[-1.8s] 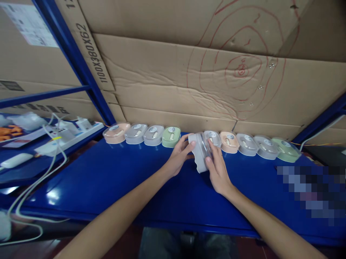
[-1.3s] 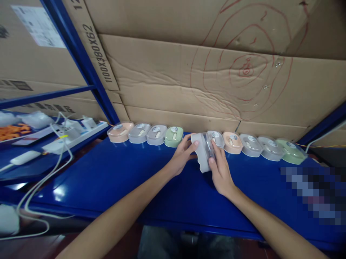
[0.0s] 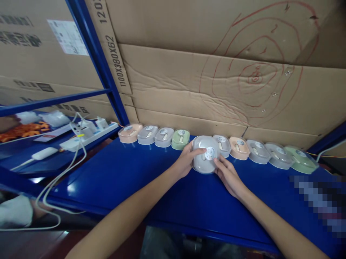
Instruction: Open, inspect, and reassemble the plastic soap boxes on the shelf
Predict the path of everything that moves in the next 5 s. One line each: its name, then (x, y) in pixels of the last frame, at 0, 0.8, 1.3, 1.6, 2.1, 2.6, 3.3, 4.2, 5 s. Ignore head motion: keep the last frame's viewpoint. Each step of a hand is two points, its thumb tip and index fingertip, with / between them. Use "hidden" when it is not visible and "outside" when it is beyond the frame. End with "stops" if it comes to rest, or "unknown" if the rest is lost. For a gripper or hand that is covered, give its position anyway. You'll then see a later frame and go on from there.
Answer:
clear soap box lid with sticker: (207, 153) (207, 154) (213, 155) (214, 156) (215, 156) (213, 159) (213, 158) (213, 158) (211, 149)
left hand: (209, 149)/(206, 143) (211, 150)/(206, 141) (209, 145)/(212, 138) (210, 146)/(211, 136) (209, 146)/(208, 136) (210, 148)/(212, 138) (212, 152)/(211, 140) (209, 148)/(211, 145) (211, 152)/(206, 147)
right hand: (213, 158)/(208, 154) (206, 166)/(214, 148) (204, 170)/(216, 148) (204, 171)/(213, 149) (206, 170)/(217, 145) (206, 173)/(213, 147) (206, 172)/(211, 149) (204, 172)/(214, 148) (216, 155)/(214, 159)

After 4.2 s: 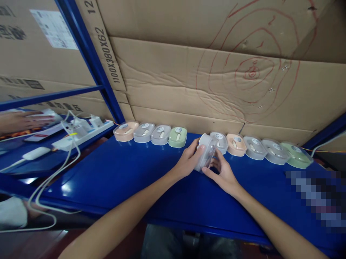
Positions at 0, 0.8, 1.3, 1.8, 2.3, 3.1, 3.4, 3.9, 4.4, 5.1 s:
grey soap box body: (203, 153) (207, 150) (200, 152) (203, 156) (203, 146) (202, 144) (202, 141) stops
clear soap box lid with sticker: (210, 155) (208, 147) (200, 148) (203, 151) (203, 142) (202, 140) (204, 137) stops
green soap box body: (177, 138) (177, 138) (177, 138) (177, 138) (177, 138) (177, 138) (177, 138) (185, 158) (199, 171) (208, 153)
clear soap box lid with sticker: (178, 134) (178, 134) (178, 134) (178, 134) (178, 134) (178, 134) (178, 134) (186, 153) (200, 167) (213, 150)
left hand: (205, 145)/(208, 142) (208, 148)/(203, 144) (199, 146)/(192, 150) (202, 152)/(197, 146) (203, 160)/(205, 147) (203, 159)/(204, 143) (196, 150)/(195, 135) (188, 140)/(188, 137) (201, 149)/(199, 154) (203, 142)/(206, 139)
right hand: (201, 169)/(211, 145) (213, 152)/(211, 156) (219, 150)/(216, 154) (221, 149)/(217, 154) (219, 149)/(215, 155) (218, 150)/(213, 156) (218, 150)/(213, 157) (212, 155)/(211, 158) (195, 182)/(198, 152) (213, 162)/(214, 143)

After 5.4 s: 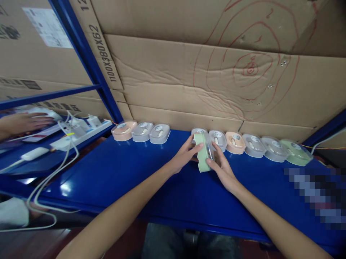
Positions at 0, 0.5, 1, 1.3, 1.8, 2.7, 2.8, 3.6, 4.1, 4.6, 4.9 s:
green soap box body: (202, 153) (181, 139) (182, 136) (203, 150) (221, 147) (212, 149) (209, 150) (192, 146) (182, 140) (195, 149) (199, 152)
clear soap box lid with sticker: (209, 150) (214, 149) (204, 160) (205, 162) (205, 162) (205, 162) (205, 162) (205, 162) (204, 162) (209, 157) (208, 155)
cream soap box base tray: hidden hidden hidden hidden (197, 148) (192, 148) (194, 150) (185, 146) hidden hidden hidden
left hand: (204, 143)/(204, 136) (172, 123)/(181, 128) (174, 123)/(181, 126) (204, 148)/(204, 136) (193, 133)/(200, 135) (187, 130)/(197, 129) (190, 132)/(199, 131) (187, 129)/(195, 133) (174, 124)/(182, 128) (193, 138)/(196, 131) (200, 144)/(203, 132)
right hand: (207, 157)/(209, 141) (212, 157)/(211, 141) (210, 169)/(203, 151) (210, 160)/(212, 138) (231, 143)/(216, 138) (211, 154)/(210, 143) (207, 156)/(208, 142) (202, 164)/(204, 146) (203, 168)/(204, 153) (203, 161)/(212, 139) (201, 164)/(213, 137)

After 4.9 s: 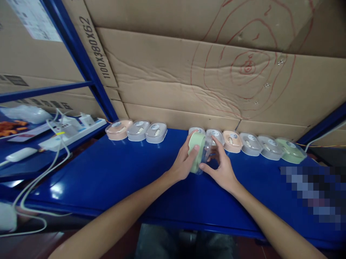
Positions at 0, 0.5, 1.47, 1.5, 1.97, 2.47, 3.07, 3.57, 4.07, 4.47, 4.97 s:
green soap box body: (196, 151) (197, 153) (192, 150) (193, 151) (193, 140) (178, 140) (181, 144) (180, 139) stops
clear soap box lid with sticker: (205, 154) (204, 154) (194, 148) (195, 148) (194, 136) (179, 135) (181, 139) (180, 134) stops
grey soap box body: (156, 134) (156, 134) (156, 134) (156, 134) (156, 134) (156, 134) (156, 134) (156, 134) (156, 134) (157, 132) (163, 166)
clear soap box lid with sticker: (156, 129) (156, 129) (156, 129) (156, 129) (156, 129) (156, 129) (156, 129) (156, 129) (156, 129) (157, 128) (163, 161)
right hand: (198, 163)/(211, 136) (196, 168)/(210, 137) (204, 155)/(199, 155) (205, 155)/(199, 156) (207, 150)/(203, 151) (204, 153)/(201, 159) (204, 153)/(200, 160) (204, 152)/(200, 160) (203, 153)/(200, 161) (204, 153)/(200, 161) (198, 161)/(197, 161)

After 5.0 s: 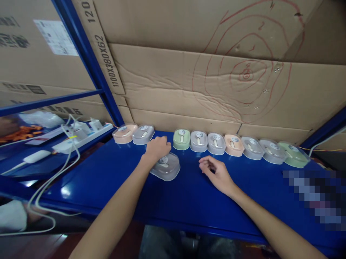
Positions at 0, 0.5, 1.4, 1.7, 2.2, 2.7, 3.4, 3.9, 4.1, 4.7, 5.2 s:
grey soap box body: (166, 168) (180, 177) (185, 176) (185, 176) (184, 175) (200, 157) (195, 154) (187, 146) (185, 144) (197, 152) (200, 155)
clear soap box lid with sticker: (166, 163) (180, 172) (186, 172) (186, 171) (185, 171) (203, 152) (202, 154) (216, 146) (216, 148) (214, 161) (213, 159)
left hand: (168, 143)/(167, 143) (182, 137)/(180, 144) (178, 147)/(182, 137) (181, 147)/(184, 136) (184, 148)/(184, 134) (177, 131)/(177, 126) (194, 137)/(208, 147) (177, 128)/(190, 133) (175, 127)/(185, 131) (198, 141)/(202, 141) (203, 146)/(202, 146)
right hand: (199, 164)/(199, 164) (186, 200)/(188, 158) (188, 195)/(186, 168) (188, 194)/(187, 168) (187, 196)/(187, 168) (203, 166)/(208, 150) (197, 169)/(210, 155) (218, 152)/(216, 147) (217, 154)/(211, 145) (206, 161)/(209, 147) (203, 163)/(207, 149)

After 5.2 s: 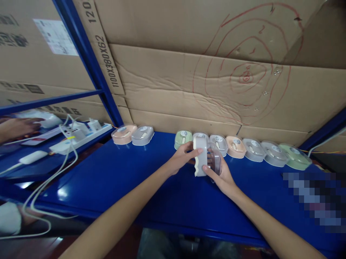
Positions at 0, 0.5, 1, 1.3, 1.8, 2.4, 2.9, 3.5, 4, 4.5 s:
grey soap box body: (201, 157) (208, 152) (203, 155) (205, 154) (205, 153) (202, 156) (199, 154) (202, 161) (201, 161) (198, 161)
clear soap box lid with sticker: (214, 161) (219, 159) (214, 162) (216, 161) (216, 161) (212, 165) (210, 164) (213, 163) (209, 164) (205, 161)
cream soap box base tray: (195, 158) (193, 152) (195, 156) (195, 154) (192, 151) (194, 150) hidden hidden hidden hidden
left hand: (203, 148)/(203, 147) (197, 140)/(201, 144) (203, 146)/(203, 147) (201, 143)/(202, 147) (193, 138)/(200, 143) (200, 152)/(203, 143) (207, 155)/(206, 143) (204, 158)/(206, 143) (203, 162)/(205, 145) unknown
right hand: (203, 165)/(207, 150) (208, 160)/(211, 149) (204, 164)/(208, 150) (205, 162)/(209, 149) (205, 162)/(210, 149) (198, 172)/(207, 149) (196, 174)/(205, 150) (211, 167)/(213, 146) (205, 169)/(209, 148) (209, 158)/(202, 151)

